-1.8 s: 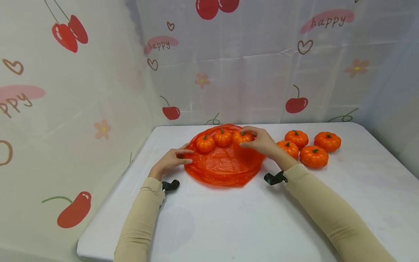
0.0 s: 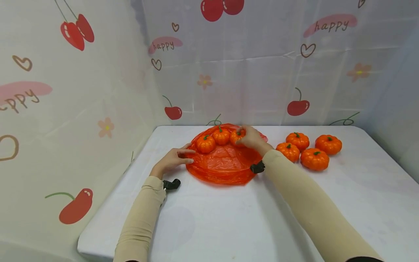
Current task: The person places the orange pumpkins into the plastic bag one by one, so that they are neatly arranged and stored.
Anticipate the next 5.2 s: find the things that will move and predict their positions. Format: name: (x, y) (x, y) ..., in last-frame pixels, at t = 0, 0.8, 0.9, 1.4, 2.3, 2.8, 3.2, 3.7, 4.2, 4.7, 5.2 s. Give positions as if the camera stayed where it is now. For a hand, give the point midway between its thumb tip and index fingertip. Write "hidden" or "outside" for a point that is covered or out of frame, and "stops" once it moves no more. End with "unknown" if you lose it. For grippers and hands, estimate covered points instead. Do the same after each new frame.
right hand: (238, 137) (244, 135) (245, 136) (251, 144) (268, 152) (284, 152) (298, 150) (310, 150) (313, 155) (314, 158) (315, 159)

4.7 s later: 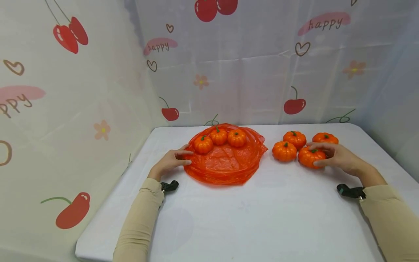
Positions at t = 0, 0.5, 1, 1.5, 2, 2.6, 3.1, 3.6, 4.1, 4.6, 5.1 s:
small orange pumpkin: (312, 156) (313, 157) (312, 156) (313, 151) (310, 145) (298, 138) (284, 135) (266, 135) (248, 137) (234, 138) (221, 140)
right hand: (311, 156) (312, 157) (311, 155) (312, 149) (309, 142) (297, 136) (284, 133) (265, 134) (248, 135) (235, 137) (225, 141)

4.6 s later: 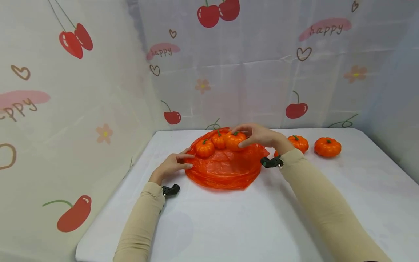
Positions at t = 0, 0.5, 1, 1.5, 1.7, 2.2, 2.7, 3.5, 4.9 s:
small orange pumpkin: (236, 141) (223, 143) (212, 149) (210, 155) (209, 159) (208, 161) stops
right hand: (237, 141) (226, 145) (216, 150) (212, 156) (211, 159) (209, 161) (211, 155) (230, 156) (265, 154)

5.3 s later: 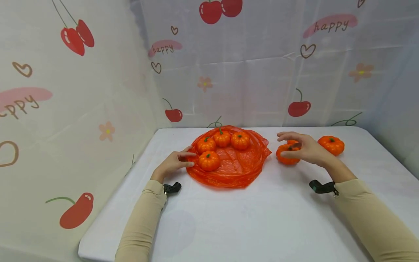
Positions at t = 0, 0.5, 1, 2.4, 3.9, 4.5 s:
small orange pumpkin: (288, 155) (288, 155) (288, 155) (287, 158) (277, 148) (262, 141)
right hand: (280, 148) (288, 148) (288, 152) (289, 159) (278, 147) (265, 143)

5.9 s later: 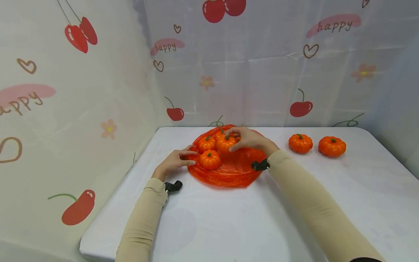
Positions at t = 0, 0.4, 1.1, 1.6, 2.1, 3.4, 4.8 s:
right hand: (229, 144) (228, 145) (228, 151) (228, 148) (237, 148) (277, 146) (330, 136)

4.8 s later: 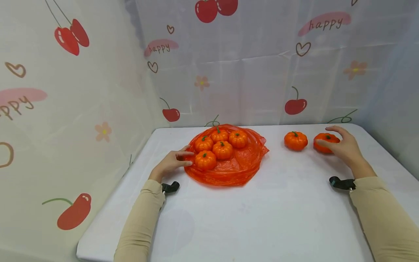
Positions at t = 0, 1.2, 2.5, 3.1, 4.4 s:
small orange pumpkin: (326, 143) (324, 140) (279, 137) (261, 141) (242, 148)
right hand: (324, 133) (323, 134) (280, 136) (260, 142) (242, 149)

